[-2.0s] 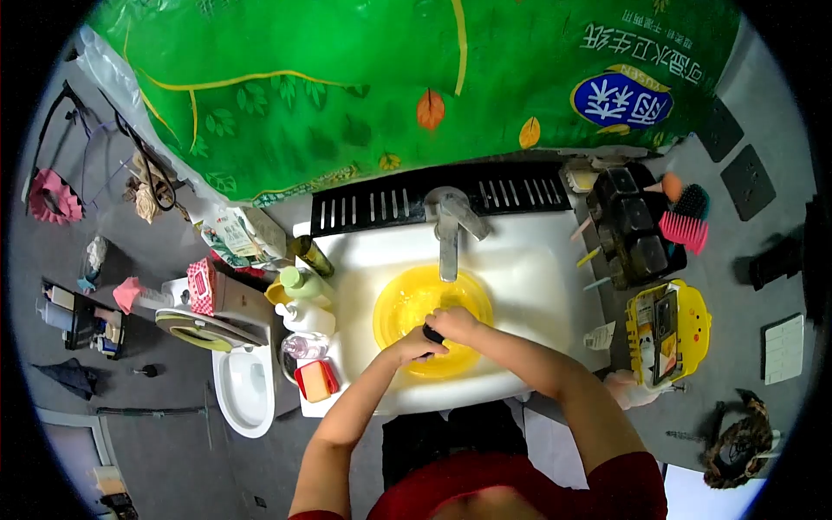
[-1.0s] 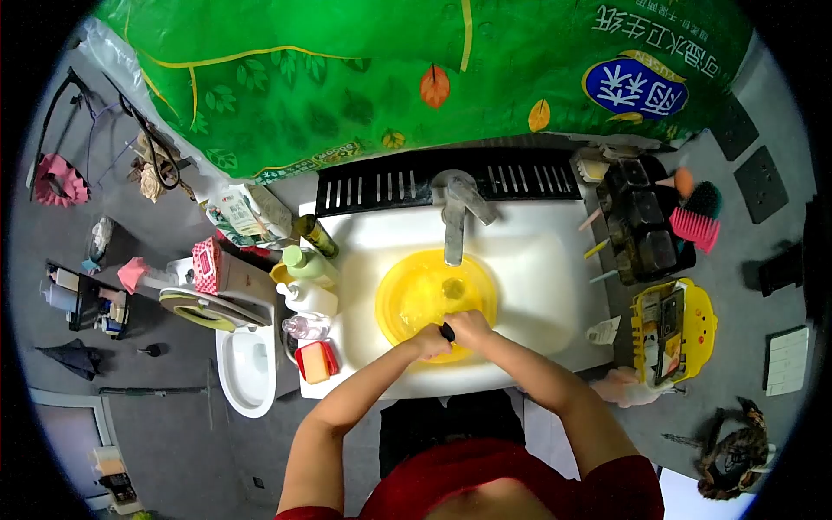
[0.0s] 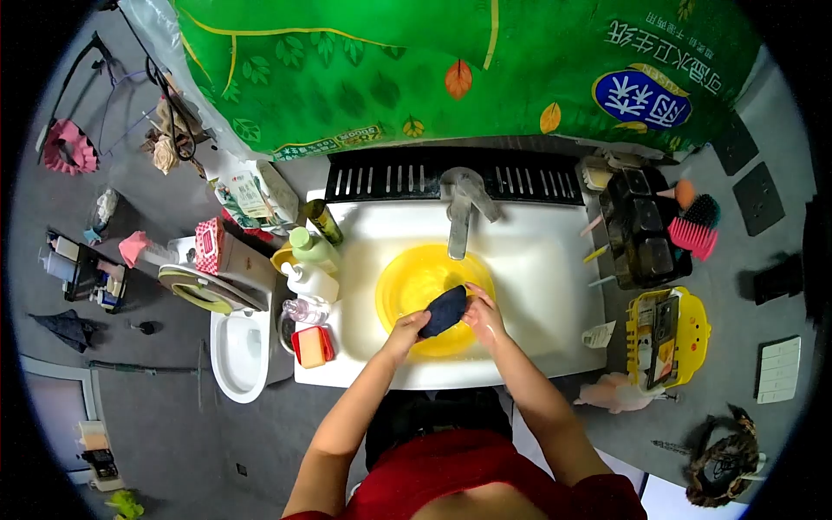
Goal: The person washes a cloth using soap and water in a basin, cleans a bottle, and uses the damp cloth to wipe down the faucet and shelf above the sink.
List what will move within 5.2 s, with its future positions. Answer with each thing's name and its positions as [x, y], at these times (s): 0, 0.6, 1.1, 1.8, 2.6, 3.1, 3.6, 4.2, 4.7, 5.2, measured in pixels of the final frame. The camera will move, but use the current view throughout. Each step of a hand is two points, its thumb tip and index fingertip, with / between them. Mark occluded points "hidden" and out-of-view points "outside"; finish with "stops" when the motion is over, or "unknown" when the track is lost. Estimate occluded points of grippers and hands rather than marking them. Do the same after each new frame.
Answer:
dark navy cloth: [445, 311] [431, 312] [436, 307] [418, 317] [405, 290] [373, 241] [410, 182] [394, 172] [382, 176] [408, 188]
left hand: [428, 313]/[434, 316] [405, 287]/[397, 290] [396, 303]/[397, 289] [364, 306]/[356, 280] [406, 282]/[399, 270] [378, 243]/[367, 235] [443, 199]/[442, 189] [397, 182]/[401, 178] [387, 188]/[387, 183] [431, 201]/[436, 196]
right hand: [470, 298]/[465, 287] [449, 309]/[448, 300] [453, 304]/[454, 298] [478, 319]/[480, 290] [427, 277]/[420, 267] [457, 140]/[429, 117] [455, 145]/[426, 122] stops

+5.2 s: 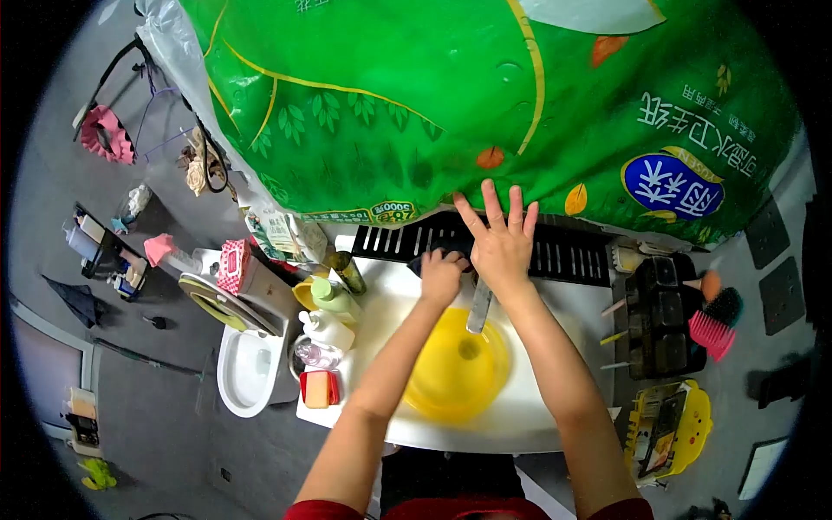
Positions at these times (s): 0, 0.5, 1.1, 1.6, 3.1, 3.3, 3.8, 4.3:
dark navy cloth: [434, 255] [444, 256] [432, 244] [477, 273] [503, 262] [502, 253] [515, 262] [574, 266]
left hand: [455, 271]/[462, 267] [463, 287]/[468, 267] [450, 261]/[447, 246] [480, 301]/[492, 282] [540, 275]/[536, 257] [523, 267]/[522, 256] [549, 268]/[544, 255] [590, 274]/[598, 260]
right hand: [483, 227]/[455, 199] [488, 230]/[457, 200] [489, 229]/[459, 200] [520, 239]/[503, 217] [531, 324]/[526, 316] [547, 321]/[543, 312] [548, 330]/[547, 320] [553, 343]/[557, 331]

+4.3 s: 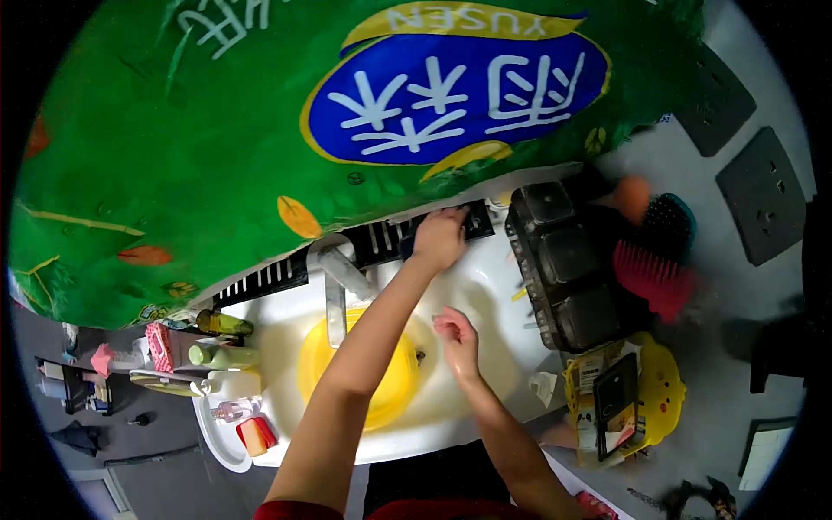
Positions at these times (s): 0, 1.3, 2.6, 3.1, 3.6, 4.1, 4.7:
dark navy cloth: [435, 229] [439, 223] [431, 213] [429, 223] [428, 222] [433, 223] [397, 238]
left hand: [459, 231]/[466, 209] [451, 239]/[472, 228] [449, 233]/[452, 223] [456, 244]/[481, 233] [453, 249]/[474, 236] [438, 257]/[454, 239] [431, 266]/[430, 252]
right hand: [444, 325]/[443, 310] [462, 339]/[464, 322] [454, 345]/[461, 328] [443, 344]/[449, 327] [443, 341]/[449, 325] [450, 341]/[457, 325] [425, 346]/[430, 330]

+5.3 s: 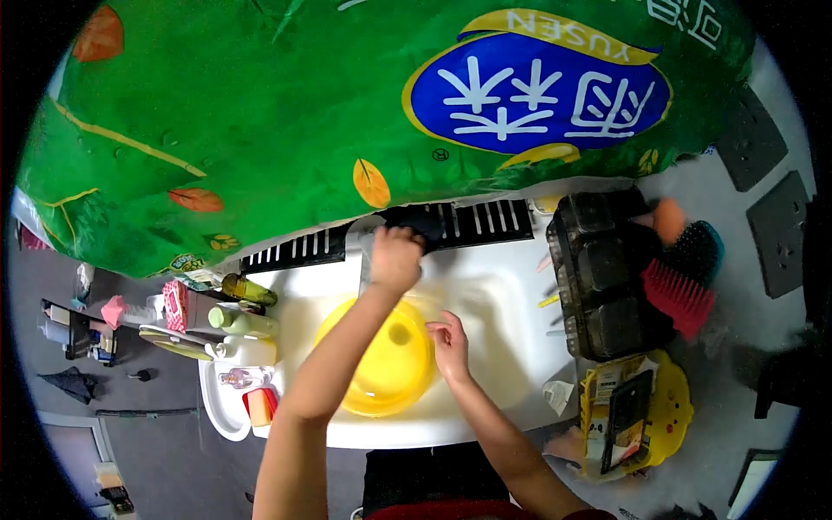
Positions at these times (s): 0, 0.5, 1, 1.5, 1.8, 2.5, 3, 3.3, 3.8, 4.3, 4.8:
dark navy cloth: [413, 227] [410, 228] [425, 230] [463, 224] [505, 224] [504, 226] [448, 238] [490, 255] [438, 293] [426, 246] [422, 238]
left hand: [414, 259]/[415, 250] [417, 254]/[417, 248] [465, 234]/[467, 209] [470, 230]/[485, 222] [508, 236]/[527, 230] [523, 238]/[523, 236] [462, 251]/[466, 240] [477, 259]/[486, 247] [381, 312]/[388, 301] [330, 325]/[340, 319] [343, 333]/[355, 329]
right hand: [435, 330]/[441, 314] [433, 328]/[439, 312] [462, 334]/[469, 317] [471, 347]/[479, 330] [480, 348]/[487, 332] [477, 349]/[485, 332] [458, 345]/[466, 329] [467, 328]/[478, 312] [449, 287]/[461, 283] [404, 245]/[390, 243] [408, 242]/[396, 236]

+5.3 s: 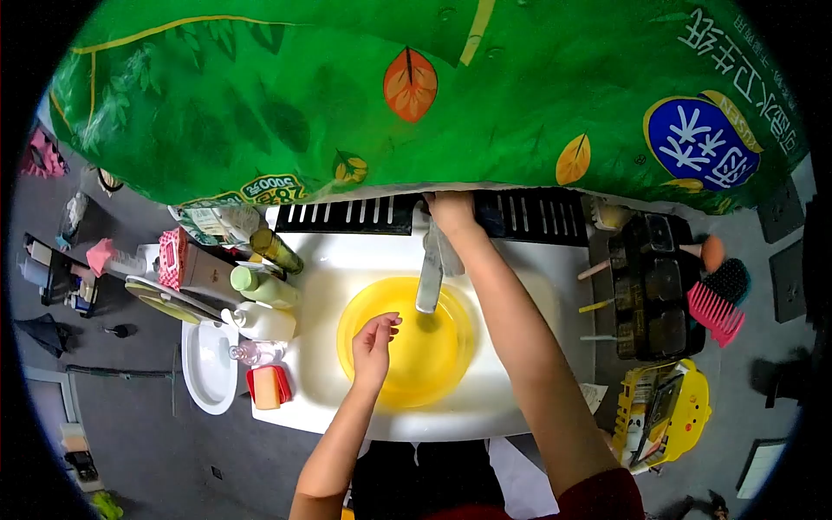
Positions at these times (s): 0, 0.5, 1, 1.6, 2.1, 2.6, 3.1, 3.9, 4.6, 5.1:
dark navy cloth: [473, 208] [423, 204] [342, 207] [285, 217] [347, 216] [375, 218] [359, 221] [443, 212] [402, 225] [383, 221]
left hand: [385, 320]/[397, 318] [357, 320]/[370, 316] [338, 323]/[350, 317] [332, 323]/[342, 317] [328, 317]/[339, 313] [355, 322]/[366, 320] [365, 327]/[376, 325] [363, 323]/[371, 317] [375, 334]/[382, 328] [364, 337]/[368, 329]
right hand: [425, 186]/[436, 164] [381, 187]/[388, 169] [337, 203]/[327, 185] [295, 223]/[279, 216] [356, 229]/[344, 214] [389, 216]/[379, 205] [347, 228]/[354, 219] [417, 185]/[425, 172] [403, 234]/[405, 223] [385, 233]/[387, 219]

